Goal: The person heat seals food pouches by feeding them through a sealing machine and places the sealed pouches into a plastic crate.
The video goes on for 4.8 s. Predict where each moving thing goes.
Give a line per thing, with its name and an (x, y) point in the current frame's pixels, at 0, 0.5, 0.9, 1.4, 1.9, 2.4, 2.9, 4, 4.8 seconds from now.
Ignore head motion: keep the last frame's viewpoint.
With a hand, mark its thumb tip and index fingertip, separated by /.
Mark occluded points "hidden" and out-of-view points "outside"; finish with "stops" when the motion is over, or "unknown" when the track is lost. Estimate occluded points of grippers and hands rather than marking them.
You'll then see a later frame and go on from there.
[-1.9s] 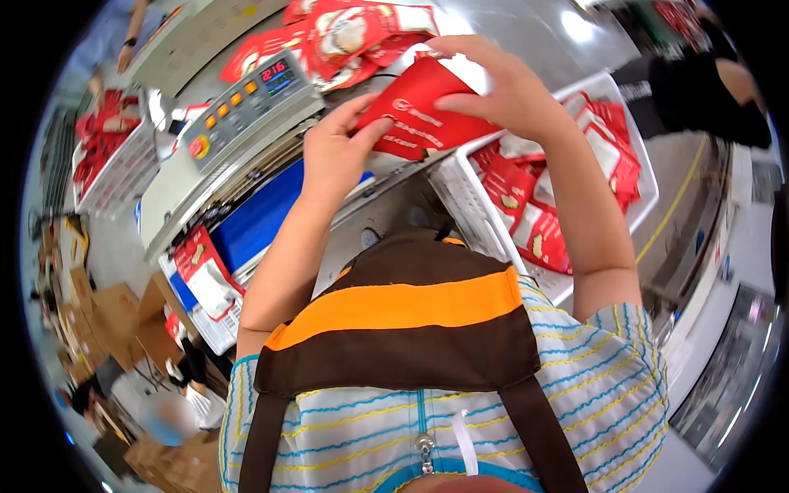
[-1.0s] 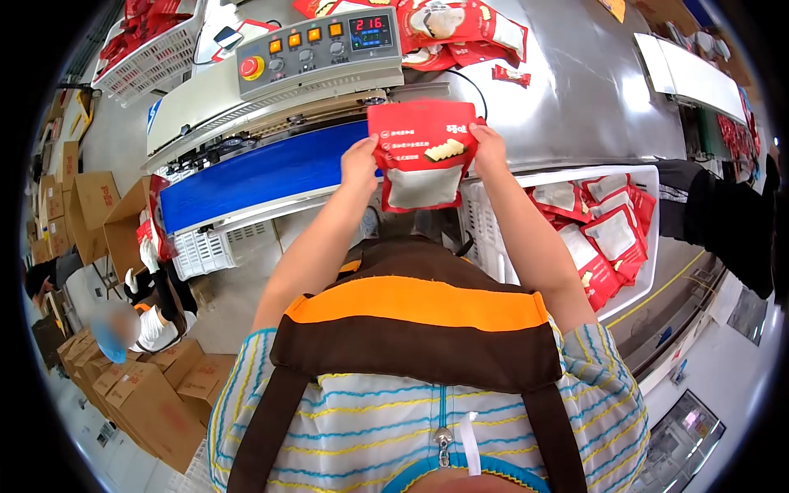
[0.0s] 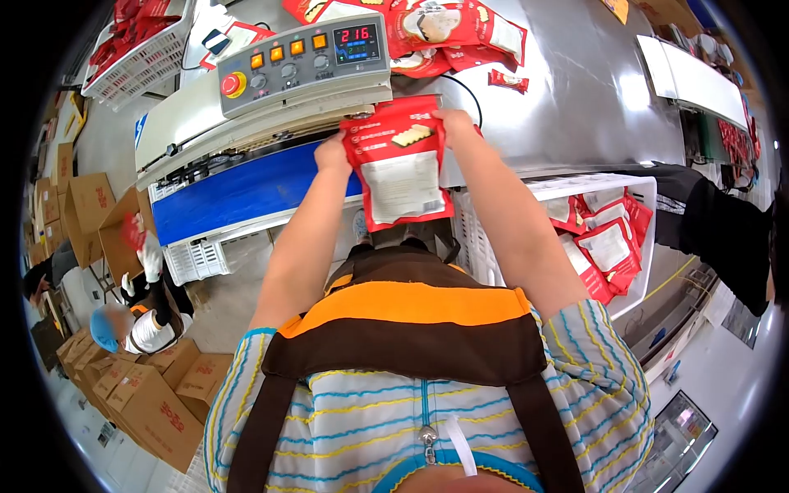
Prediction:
red food pouch: (399, 163) (313, 169) (270, 186) (207, 214) (207, 214) (207, 214) hidden hidden hidden
red food pouch: hidden (594, 274) (595, 285) (632, 310) (510, 272) (391, 194) (424, 177) (389, 166) (297, 197)
left hand: (342, 128)/(344, 130) (292, 151)/(283, 148) (361, 209)/(356, 190) (498, 225)/(500, 218) (473, 200)/(474, 188) (332, 178)/(338, 166) (374, 152)/(378, 153) (331, 131)/(333, 131) (358, 187)/(353, 171)
right hand: (434, 111)/(433, 111) (440, 102)/(441, 106) (614, 283)/(616, 293) (632, 299)/(636, 296) (561, 266)/(570, 240) (460, 161)/(454, 158) (479, 149)/(476, 150) (420, 113)/(425, 113) (561, 237)/(563, 240)

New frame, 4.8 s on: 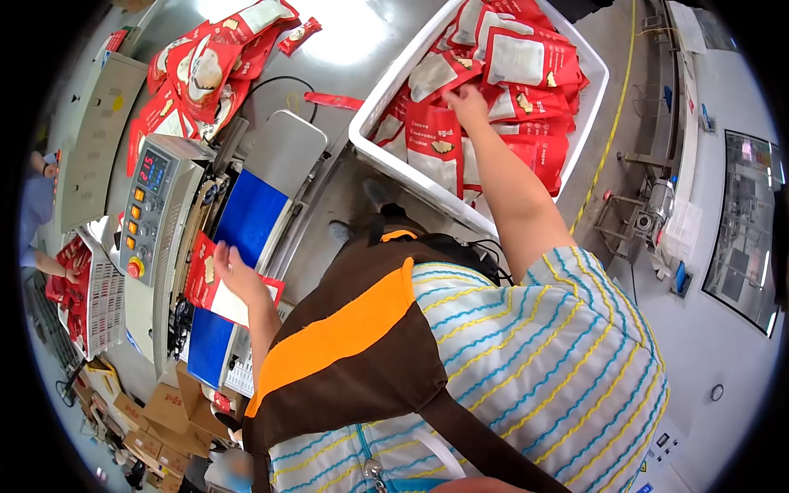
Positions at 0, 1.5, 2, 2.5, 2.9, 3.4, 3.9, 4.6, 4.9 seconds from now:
red food pouch: (231, 283) (182, 396) hidden hidden hidden hidden hidden hidden hidden
red food pouch: (434, 148) (271, 182) (302, 158) (295, 169) (280, 210) (241, 273) (205, 377) stops
red food pouch: (530, 62) (530, 62) (530, 62) (530, 62) (530, 62) (530, 62) (526, 64) (483, 11) (293, 82)
left hand: (231, 249)/(222, 242) (213, 234)/(215, 229) (230, 185)/(230, 185) (218, 200)/(218, 198) (207, 239)/(208, 235) (224, 274)/(218, 273) (251, 236)/(246, 227) (348, 110)/(345, 96) (246, 91)/(244, 91)
right hand: (448, 96)/(457, 95) (258, 136)/(259, 137) (266, 105)/(269, 107) (253, 119)/(256, 119) (229, 164)/(234, 162) (428, 59)/(422, 59) (565, 78)/(568, 84) (525, 11)/(527, 3) (357, 62)/(354, 46)

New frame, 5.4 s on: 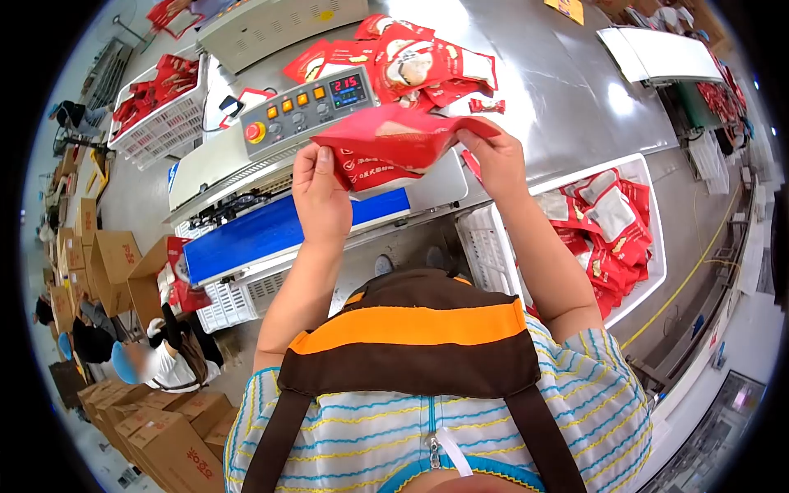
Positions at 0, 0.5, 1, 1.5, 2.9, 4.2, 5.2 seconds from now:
red food pouch: (392, 148) (418, 194) (425, 188) (404, 192) (222, 250) (222, 250) hidden
red food pouch: hidden hidden hidden hidden (562, 214) (380, 187) (422, 177)
left hand: (322, 153)/(328, 148) (366, 183)/(369, 183) (373, 160)/(372, 162) (350, 166)/(349, 166) (406, 209)/(406, 205) (337, 192)/(344, 190) (374, 158)/(375, 158)
right hand: (459, 135)/(457, 125) (451, 157)/(450, 160) (445, 131)/(447, 135) (423, 137)/(422, 139) (596, 227)/(590, 233) (444, 149)/(437, 147) (445, 129)/(444, 131)

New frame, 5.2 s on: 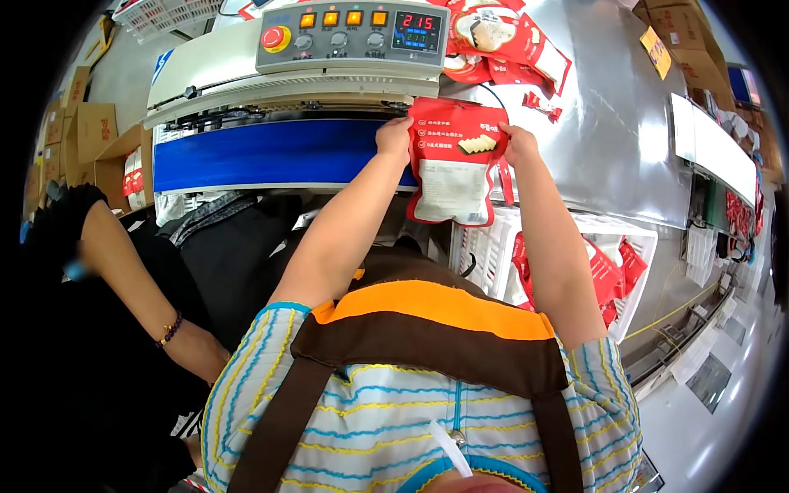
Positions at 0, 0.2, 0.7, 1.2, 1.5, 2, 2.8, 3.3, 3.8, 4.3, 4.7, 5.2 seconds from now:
red food pouch: (455, 161) (444, 162) (390, 158) (327, 167) (346, 189) (176, 159) (176, 159) hidden hidden hidden hidden hidden
red food pouch: hidden hidden hidden (611, 284) (592, 272) (608, 265) (502, 232) (466, 179) (457, 161) (407, 158) (347, 158) (181, 139)
left hand: (411, 117)/(411, 118) (399, 116)/(398, 117) (342, 115)/(343, 113) (296, 147)/(280, 141) (395, 193)/(388, 168) (471, 216)/(473, 205) (421, 172)/(425, 160) (423, 139)/(420, 138) (409, 115)/(410, 117) (355, 109)/(356, 109) (286, 123)/(291, 117) (465, 179)/(467, 162)
right hand: (502, 122)/(499, 122) (490, 120)/(488, 120) (438, 113)/(436, 112) (563, 177)/(552, 176) (586, 303)/(582, 308) (611, 285)/(610, 282) (549, 191)/(545, 184) (519, 151)/(515, 152) (498, 120)/(497, 122) (449, 111)/(449, 112) (469, 121)/(464, 127) (559, 307)/(563, 311)

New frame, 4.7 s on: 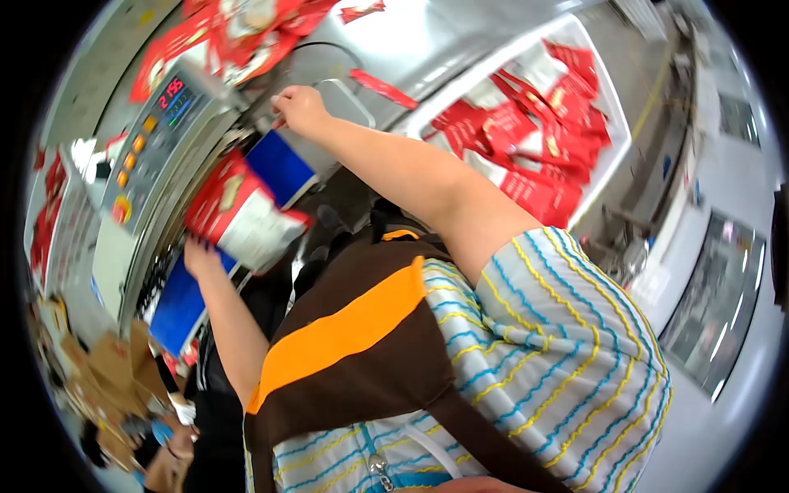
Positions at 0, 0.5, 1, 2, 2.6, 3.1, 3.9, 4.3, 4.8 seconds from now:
red food pouch: (244, 214) (168, 298) (168, 298) (168, 298) hidden hidden hidden hidden hidden
red food pouch: hidden (526, 137) (535, 186) (211, 201) (273, 175) (317, 149) (282, 166) (251, 212) (240, 252)
left hand: (189, 237)/(190, 228) (292, 161)/(282, 146) (447, 195)/(446, 159) (178, 242)/(174, 225) (238, 209)/(236, 201) (258, 149)/(263, 148) (222, 172)/(224, 169) (196, 217)/(202, 201) (224, 212)/(208, 210)
right hand: (275, 103)/(278, 111) (538, 155)/(546, 155) (529, 188)/(533, 182) (257, 118)/(243, 108) (314, 108)/(302, 107) (334, 79)/(331, 83) (279, 100)/(279, 101) (261, 148)/(267, 145) (501, 92)/(500, 90)

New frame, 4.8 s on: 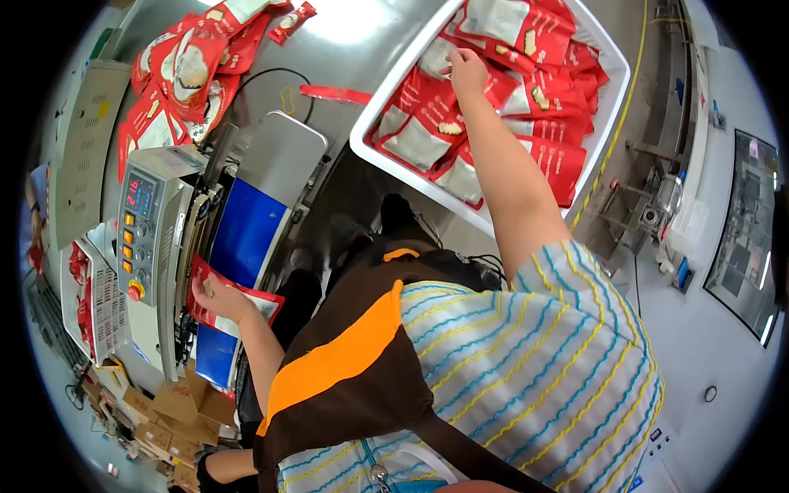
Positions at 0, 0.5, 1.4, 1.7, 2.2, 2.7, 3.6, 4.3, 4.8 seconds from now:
red food pouch: (234, 302) (217, 349) (217, 349) (217, 349) hidden hidden hidden hidden hidden
red food pouch: (425, 133) (426, 136) (161, 344) (209, 284) (261, 193) (241, 208) (232, 292) (222, 377) (222, 377)
red food pouch: (542, 166) (542, 166) (542, 166) (542, 166) (542, 166) (542, 166) (542, 166) (528, 171) (522, 172)
left hand: (209, 274)/(198, 275) (327, 206)/(325, 190) (173, 330)/(158, 311) (196, 284)/(192, 273) (227, 196)/(230, 191) (211, 210)/(211, 205) (205, 306)/(202, 304) (334, 193)/(337, 181) (385, 236)/(369, 176)
right hand: (450, 59)/(451, 56) (453, 134)/(457, 129) (172, 224)/(165, 205) (227, 175)/(224, 174) (266, 107)/(270, 107) (237, 127)/(243, 126) (296, 103)/(298, 107) (575, 159)/(578, 156) (534, 184)/(542, 173)

